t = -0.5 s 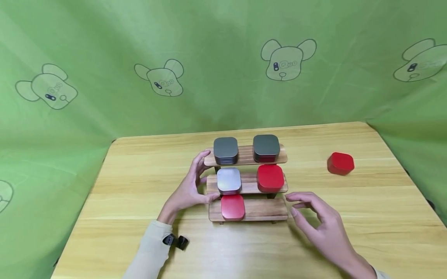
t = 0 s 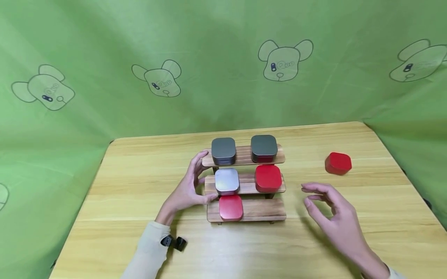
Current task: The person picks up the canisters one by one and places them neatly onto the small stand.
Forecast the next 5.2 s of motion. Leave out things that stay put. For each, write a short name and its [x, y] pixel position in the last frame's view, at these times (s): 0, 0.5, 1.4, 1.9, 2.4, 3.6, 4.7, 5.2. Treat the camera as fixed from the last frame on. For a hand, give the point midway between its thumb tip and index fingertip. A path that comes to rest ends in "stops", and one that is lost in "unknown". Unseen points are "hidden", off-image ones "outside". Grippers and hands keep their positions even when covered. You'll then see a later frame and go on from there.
red square tin canister: [338, 164] [338, 164] [338, 164] [338, 164] [338, 164] [338, 162] [337, 166] [335, 174]
right hand: [315, 195] [331, 181] [346, 165] [352, 161] [350, 159] [347, 160] [345, 167] [343, 174]

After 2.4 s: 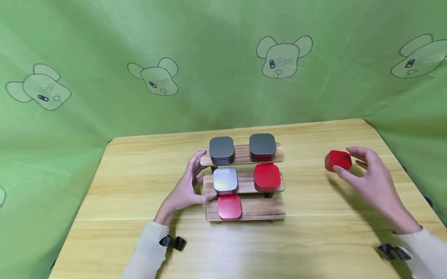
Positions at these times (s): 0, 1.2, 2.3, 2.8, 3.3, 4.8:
red square tin canister: [338, 160] [338, 161] [337, 165] [335, 173] [328, 180] [311, 199]
right hand: [351, 158] [348, 159] [345, 165] [344, 172] [338, 180] [321, 203]

